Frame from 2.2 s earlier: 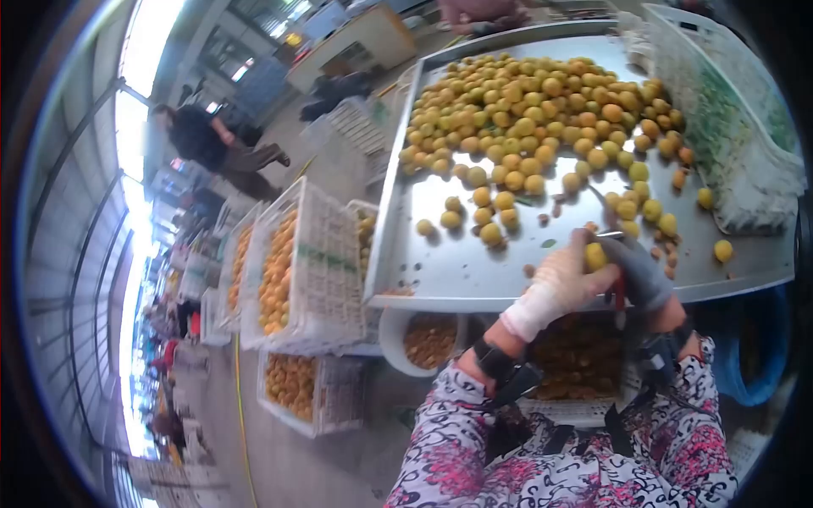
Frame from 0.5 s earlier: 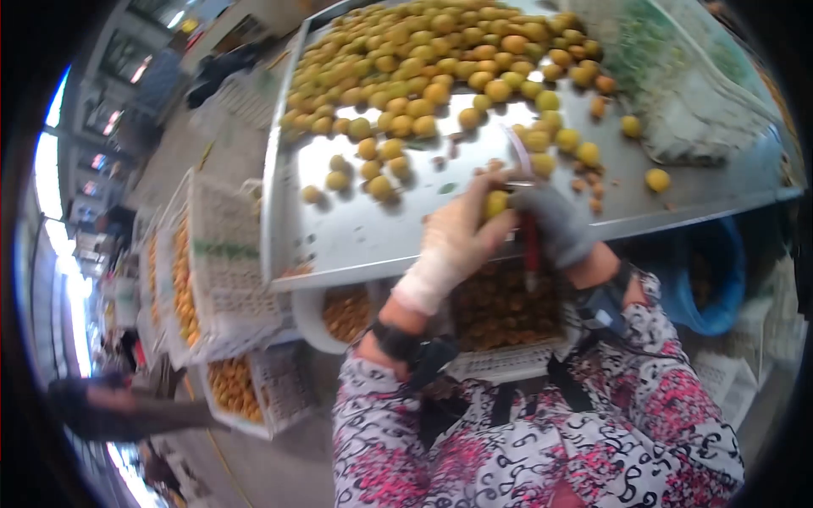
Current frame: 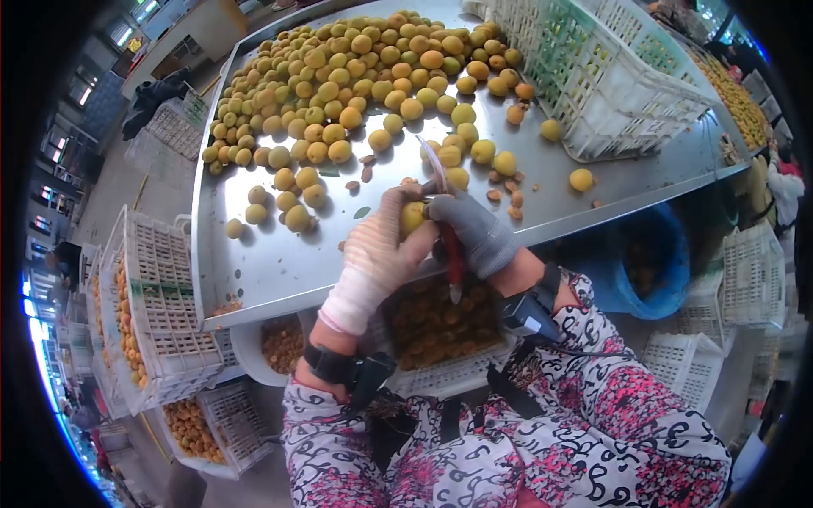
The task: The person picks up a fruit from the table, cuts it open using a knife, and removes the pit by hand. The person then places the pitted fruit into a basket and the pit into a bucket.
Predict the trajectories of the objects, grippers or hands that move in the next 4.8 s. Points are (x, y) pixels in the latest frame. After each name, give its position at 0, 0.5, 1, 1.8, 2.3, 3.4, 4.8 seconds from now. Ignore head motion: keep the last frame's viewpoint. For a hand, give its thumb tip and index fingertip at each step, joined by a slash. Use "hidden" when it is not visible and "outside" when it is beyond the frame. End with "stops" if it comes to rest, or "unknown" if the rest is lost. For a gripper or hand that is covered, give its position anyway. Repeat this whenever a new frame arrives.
red-handled curved knife: (445, 210) (447, 196) (463, 156) (449, 152) hidden (423, 194) (408, 203)
yellow-green apricot: (414, 218) (417, 205) (418, 182) hidden hidden (379, 181) (383, 167)
left hand: (429, 226)/(413, 192) (433, 210)/(419, 182) (428, 185)/(410, 163) (411, 171)/(422, 160) (421, 176)/(425, 162) (375, 191)/(386, 160) (365, 160)/(403, 156)
right hand: (431, 201)/(418, 197) (431, 184)/(414, 187) (422, 158)/(417, 160) (425, 147)/(428, 152) (420, 159)/(419, 158) (409, 213)/(421, 207) (395, 209)/(399, 191)

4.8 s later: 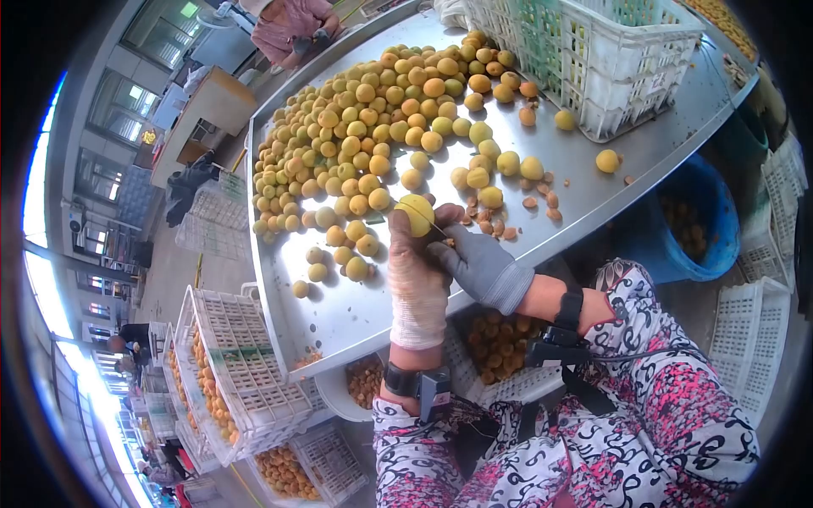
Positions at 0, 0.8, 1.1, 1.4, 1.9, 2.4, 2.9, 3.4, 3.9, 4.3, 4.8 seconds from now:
red-handled curved knife: (446, 237) (446, 231) (444, 235) (445, 237) (441, 238) (454, 253) (455, 257) (462, 245) (443, 264) (450, 232) (459, 237)
yellow-green apricot: (413, 215) (405, 221) (408, 215) (412, 219) (410, 226) (420, 244) (423, 249) (433, 235) (409, 254) (422, 262) (437, 271)
left hand: (394, 215)/(428, 198) (414, 225)/(403, 203) (395, 218)/(419, 203) (387, 217)/(406, 205) (390, 215)/(409, 207) (408, 241)/(414, 220) (406, 245)/(420, 229) (418, 228)/(431, 218) (392, 250)/(403, 237) (446, 263)/(432, 238) (452, 271)/(437, 245)
right hand: (436, 246)/(436, 228) (442, 247)/(448, 241) (437, 246)/(441, 237) (435, 250)/(440, 241) (431, 252)/(426, 240) (447, 269)/(445, 264) (449, 274)/(443, 257) (454, 260)/(454, 249) (436, 280)/(449, 270) (427, 252)/(430, 248) (436, 254)/(429, 246)

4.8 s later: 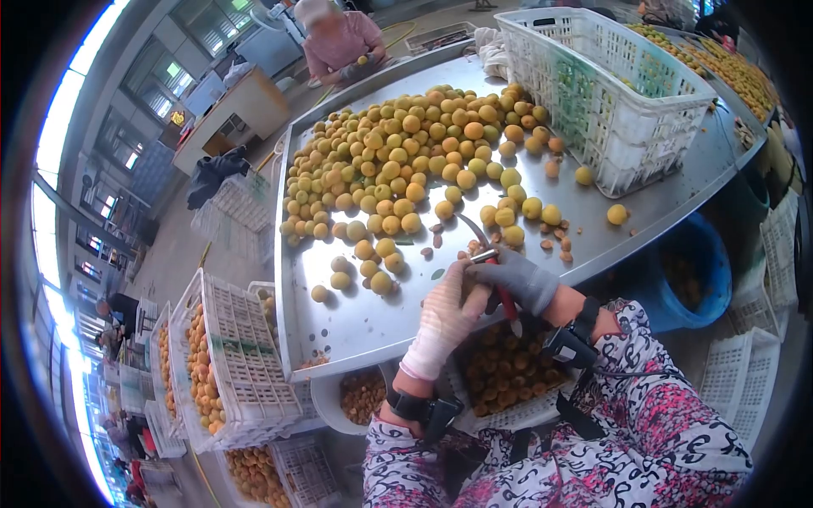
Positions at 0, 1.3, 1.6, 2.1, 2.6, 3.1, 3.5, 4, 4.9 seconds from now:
red-handled curved knife: (492, 260) (484, 266) (492, 266) (493, 261) (494, 256) (493, 237) (507, 236) (508, 230) (499, 240)
yellow-green apricot: (469, 287) (461, 237) (462, 252) (442, 249) (462, 270) (473, 263) (481, 258) (488, 252) (477, 259)
left hand: (483, 287)/(471, 265) (456, 234)/(455, 223) (447, 235)/(452, 221) (427, 242)/(434, 230) (451, 260)/(459, 246) (466, 249)/(471, 240) (458, 244)/(468, 236) (470, 277)/(473, 264) (463, 253)/(472, 252)
right hand: (472, 271)/(463, 266) (469, 262)/(465, 259) (475, 258)/(466, 254) (479, 253)/(473, 250) (472, 262)/(472, 261) (476, 241)/(475, 240) (485, 239)/(480, 238) (490, 225)/(486, 240) (481, 234)/(473, 251)

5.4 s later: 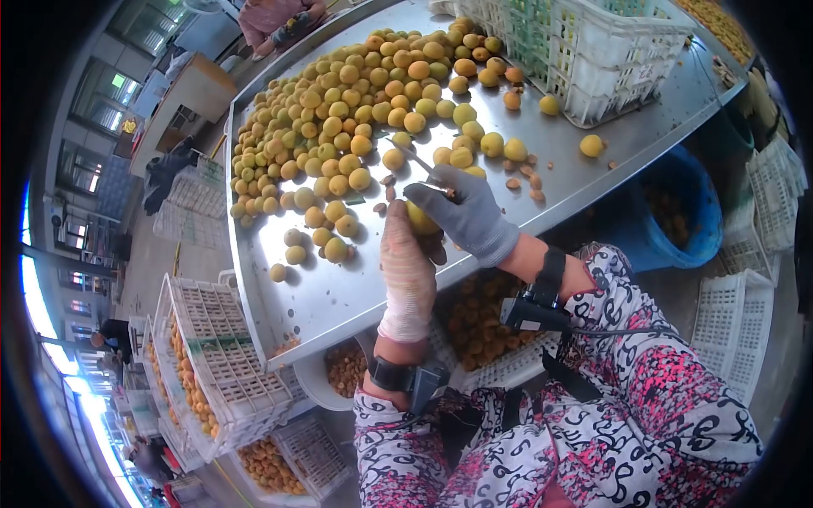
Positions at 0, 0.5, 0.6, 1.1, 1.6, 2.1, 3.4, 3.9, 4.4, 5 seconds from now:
red-handled curved knife: (442, 187) (433, 205) (431, 213) (442, 195) (451, 174) (448, 176) (454, 175) (457, 166) (453, 186) (450, 191)
yellow-green apricot: (422, 217) (423, 230) (420, 236) (396, 227) (409, 216) (423, 204) hidden (427, 211) (431, 217) hidden
left hand: (390, 200)/(421, 205) (397, 200)/(427, 216) (401, 204)/(425, 225) (373, 199)/(405, 225) (416, 202)/(443, 213) (419, 205)/(438, 214) (422, 195)/(448, 213) (414, 201)/(441, 219) (415, 205)/(442, 213) (427, 215)/(428, 221)
right hand: (409, 193)/(419, 193) (408, 217)/(423, 208) (409, 225)/(420, 211) (424, 220)/(425, 207) (418, 196)/(422, 188) (419, 185)/(417, 191) (431, 185)/(428, 184) (431, 180)/(433, 181) (425, 190)/(430, 210) (416, 193)/(429, 219)

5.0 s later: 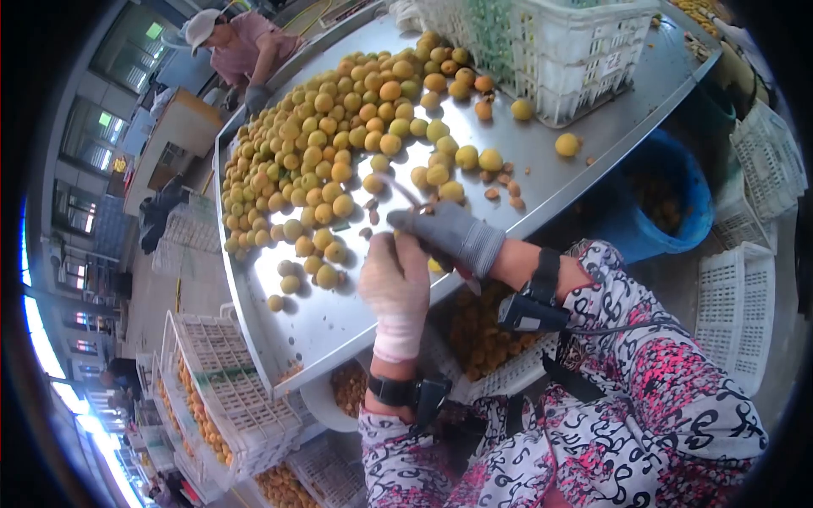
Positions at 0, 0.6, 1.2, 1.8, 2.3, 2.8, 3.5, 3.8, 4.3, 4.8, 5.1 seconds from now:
red-handled curved knife: (423, 211) (419, 201) (408, 206) (439, 197) (434, 200) (463, 159) (455, 162) (415, 185) (410, 187) (408, 198) (409, 199)
yellow-green apricot: hidden hidden (383, 226) (331, 259) (421, 263) (438, 250) hidden hidden hidden hidden hidden
yellow-green apricot: (327, 276) (327, 276) (327, 276) (327, 276) (327, 276) (327, 276) (327, 276) (327, 276) (325, 276) (343, 253) (395, 231)
left hand: (402, 238)/(404, 243) (401, 226)/(420, 219) (362, 231)/(397, 217) (320, 260)/(355, 251) (423, 263)/(422, 248) (442, 262)/(430, 249) (465, 260)/(463, 240) (449, 264)/(453, 254) (336, 280)/(311, 274) (339, 264)/(333, 246) (397, 241)/(386, 213)
right hand: (389, 218)/(406, 241) (394, 218)/(400, 237) (388, 238)/(386, 232) (419, 218)/(417, 214) (429, 223)/(443, 208) (442, 174)/(451, 184) (432, 159)/(429, 176) (405, 188)/(402, 204) (403, 195)/(404, 210) (397, 207)/(406, 220) (408, 216)/(402, 222)

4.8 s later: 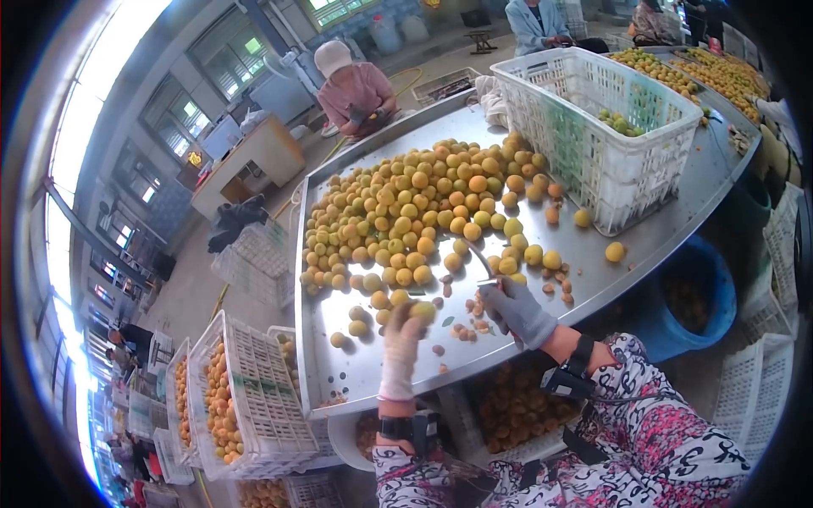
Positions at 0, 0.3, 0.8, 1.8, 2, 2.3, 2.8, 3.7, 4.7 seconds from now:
red-handled curved knife: (492, 281) (492, 281) (496, 291) (482, 325) (481, 332) (478, 309) (482, 304) (480, 308) (478, 309)
yellow-green apricot: (422, 312) (473, 303) (472, 304) (445, 327) (448, 325) (452, 305) (451, 293) (456, 292) (457, 299)
left hand: (420, 320)/(416, 305) (476, 311)/(470, 289) (491, 319)/(469, 281) (457, 337)/(456, 309) (456, 330)/(461, 309) (443, 306)/(458, 289) (451, 297)/(450, 279) (443, 287)/(458, 280) (447, 296)/(453, 286)
right hand: (483, 286)/(486, 296) (489, 293)/(483, 298) (489, 287)/(478, 302) (480, 338)/(491, 332) (477, 345)/(483, 339) (474, 322)/(476, 316) (476, 314)/(480, 312) (471, 316)/(476, 309) (470, 323)/(470, 326)

